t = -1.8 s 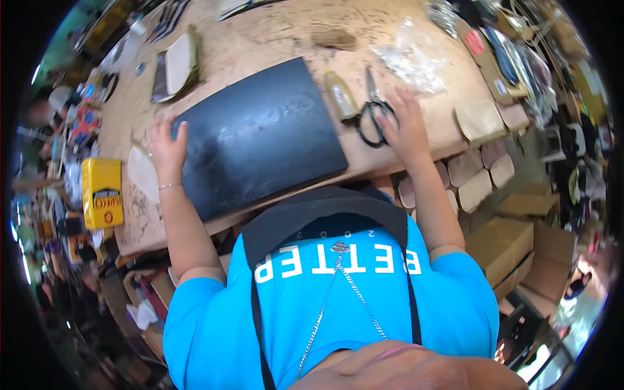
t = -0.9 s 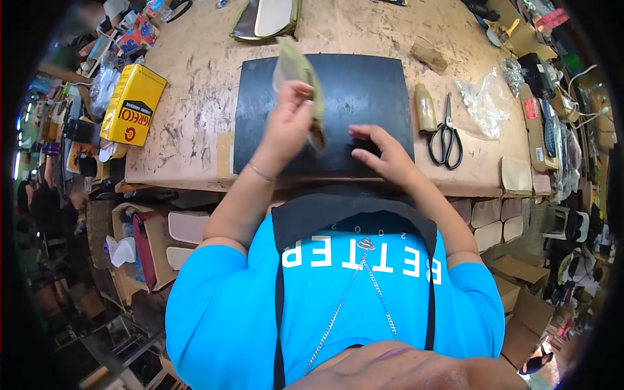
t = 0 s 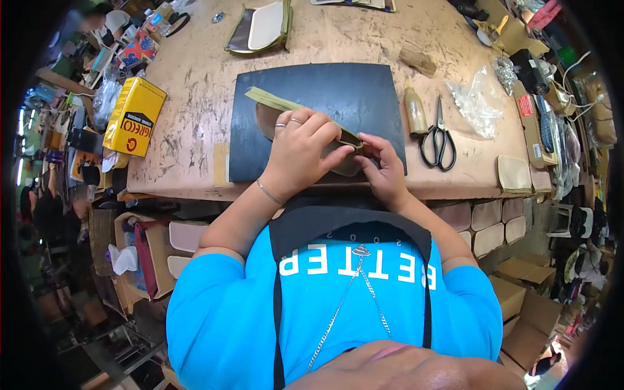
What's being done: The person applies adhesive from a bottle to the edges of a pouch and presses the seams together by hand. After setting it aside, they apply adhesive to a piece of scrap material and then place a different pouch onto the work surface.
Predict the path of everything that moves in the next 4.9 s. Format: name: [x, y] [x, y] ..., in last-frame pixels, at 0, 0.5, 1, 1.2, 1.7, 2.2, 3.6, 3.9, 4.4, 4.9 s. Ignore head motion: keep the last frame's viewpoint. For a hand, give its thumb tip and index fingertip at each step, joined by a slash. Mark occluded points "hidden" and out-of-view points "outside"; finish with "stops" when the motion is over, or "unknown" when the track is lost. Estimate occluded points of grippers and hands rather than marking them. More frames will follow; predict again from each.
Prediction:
beige pouch with olive zipper: [293, 122] [288, 148] [330, 139] [338, 102] [317, 129] [324, 118] [317, 99] [317, 99] [313, 104] [302, 96]
amber glue squeeze bottle: [415, 112] [415, 112] [415, 112] [415, 110] [439, 95] [407, 90] [353, 99] [354, 99] [357, 97] [395, 76]
left hand: [346, 149]/[334, 138] [355, 160]/[351, 156] [352, 155]/[352, 145] [329, 139]/[327, 120] [351, 178]/[333, 124] [355, 193]/[350, 149] [332, 142]/[321, 110] [332, 140]/[320, 110] [344, 160]/[338, 140] [297, 105]/[294, 112]
right hand: [357, 160]/[361, 135] [365, 161]/[366, 145] [381, 140]/[381, 116] [406, 123]/[425, 95] [449, 111]/[453, 95] [426, 110]/[420, 92] [372, 107]/[365, 95] [372, 107]/[365, 95] [376, 105]/[367, 94] [407, 90]/[401, 80]

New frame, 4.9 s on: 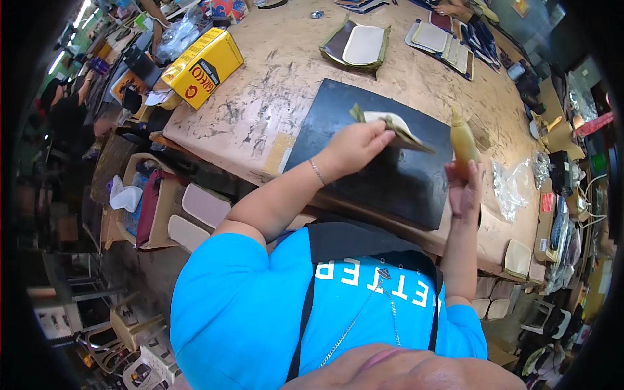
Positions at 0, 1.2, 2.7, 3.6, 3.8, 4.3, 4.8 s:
beige pouch with olive zipper: [395, 132] [426, 169] [420, 188] [414, 158] [413, 155] [407, 150] [401, 144]
amber glue squeeze bottle: [463, 144] [505, 157] [482, 155] [453, 176] [452, 179] [443, 189] [440, 200]
left hand: [389, 137]/[380, 141] [403, 209]/[419, 153] [393, 180]/[423, 150] [370, 119]/[406, 117] [363, 107]/[401, 110] [351, 95]/[398, 102] [355, 85]/[393, 89]
right hand: [471, 162]/[467, 150] [534, 173]/[545, 122] [502, 164]/[520, 119] [457, 180]/[480, 136] [454, 185]/[477, 140] [440, 196]/[461, 154] [435, 204]/[456, 165]

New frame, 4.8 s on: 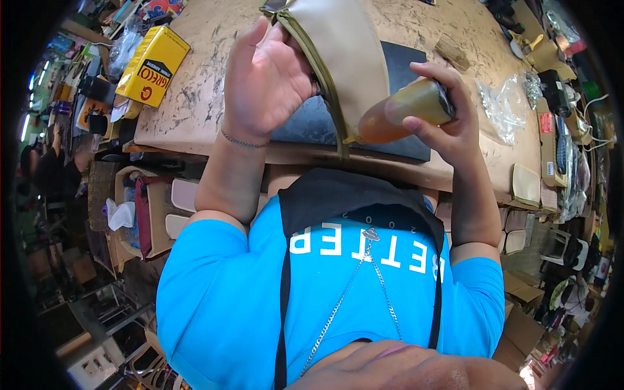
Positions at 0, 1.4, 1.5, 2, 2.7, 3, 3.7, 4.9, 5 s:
beige pouch with olive zipper: [339, 63] [356, 79] [355, 78] [337, 91] [352, 104] [352, 104] [351, 101] [366, 82] [367, 82]
amber glue squeeze bottle: [403, 112] [431, 61] [431, 64] [439, 65] [455, 85] [453, 81] [451, 80] [465, 50] [465, 48]
left hand: [254, 16]/[316, 11] [321, 104]/[336, 96] [323, 104]/[338, 97] [306, 96]/[318, 83] [318, 104]/[330, 98] [318, 104]/[330, 97] [318, 103]/[329, 94] [352, 109]/[364, 83] [351, 110]/[364, 83]
right hand: [404, 123]/[415, 70] [460, 67]/[433, 55] [459, 69]/[433, 58] [466, 71]/[445, 61] [473, 77]/[480, 57] [467, 72]/[473, 53] [465, 74]/[474, 52] [492, 54]/[503, 44] [492, 53]/[505, 44]

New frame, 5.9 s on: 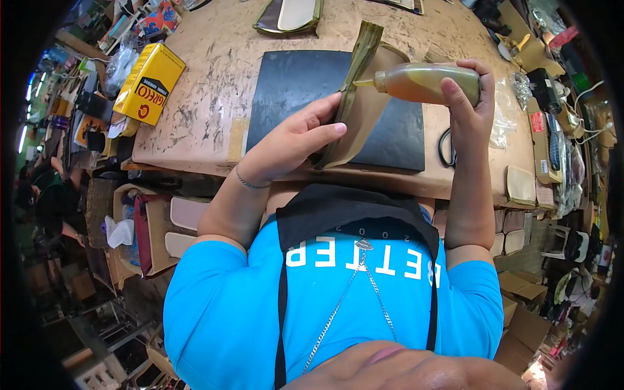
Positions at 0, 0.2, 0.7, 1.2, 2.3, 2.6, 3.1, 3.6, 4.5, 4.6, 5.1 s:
beige pouch with olive zipper: [361, 105] [361, 107] [363, 97] [355, 100] [343, 91] [337, 83] [337, 76] [342, 72] [380, 108] [381, 111] [373, 117]
amber glue squeeze bottle: [426, 84] [420, 90] [409, 106] [405, 132] [403, 140] [401, 116] [388, 94] [395, 108] [492, 65] [496, 72] [504, 100]
left hand: [343, 128]/[356, 97] [342, 129]/[356, 96] [328, 120]/[342, 91] [319, 103]/[342, 81] [304, 84]/[330, 68] [296, 79]/[324, 63] [289, 72]/[319, 61] [288, 70]/[322, 59] [313, 126]/[340, 112] [313, 126]/[340, 113] [315, 128]/[345, 117]
right hand: [445, 79]/[459, 62] [437, 85]/[450, 66] [421, 102]/[436, 77] [416, 132]/[431, 100] [404, 153]/[430, 114] [413, 121]/[436, 87] [404, 92]/[420, 67] [412, 107]/[426, 75] [525, 68]/[524, 25] [523, 78]/[528, 30] [538, 111]/[535, 49]

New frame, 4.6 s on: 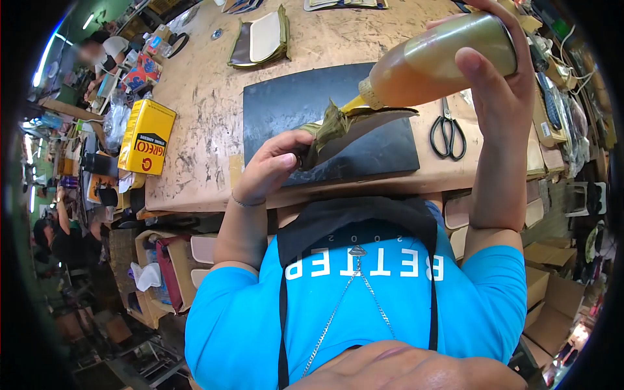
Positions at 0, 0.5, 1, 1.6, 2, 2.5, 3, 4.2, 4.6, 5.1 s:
beige pouch with olive zipper: [349, 129] [344, 139] [354, 141] [235, 80] [242, 96] [231, 99] [225, 94] [230, 92] [238, 91] [421, 114]
amber glue squeeze bottle: [439, 61] [448, 89] [457, 83] [453, 71] [426, 64] [410, 58] [408, 73] [413, 73] [439, 75] [422, 105]
left hand: [286, 160]/[312, 140] [289, 162]/[317, 143] [288, 165]/[318, 145] [296, 128]/[267, 98] [283, 128]/[267, 105] [276, 130]/[264, 109] [274, 128]/[258, 106] [279, 128]/[261, 105] [276, 129]/[244, 102] [348, 121]/[370, 102]
right hand: [463, 60]/outside [486, 95]/[480, 15] [496, 92]/[493, 24] [494, 71]/[489, 34] [449, 45]/[451, 21] [424, 39]/[428, 18] [422, 55]/[426, 23] [424, 58]/[428, 28] [441, 84]/[456, 92] [419, 113]/[417, 107]

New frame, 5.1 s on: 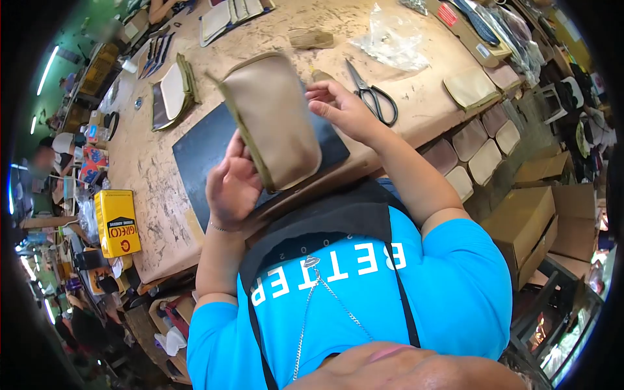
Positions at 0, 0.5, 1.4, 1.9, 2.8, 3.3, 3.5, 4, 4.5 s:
beige pouch with olive zipper: [273, 122] [477, 106] [411, 113] [403, 114] [396, 118] stops
left hand: [225, 159]/[255, 122] [378, 141]/[392, 130] [226, 124]/[216, 110] [227, 125]/[219, 117] [209, 179]/[196, 167] unknown
right hand: [312, 105]/[312, 99] [494, 99]/[498, 83] [393, 105]/[387, 102] [384, 126]/[387, 97] [223, 124]/[217, 108] [223, 125]/[218, 109] stops

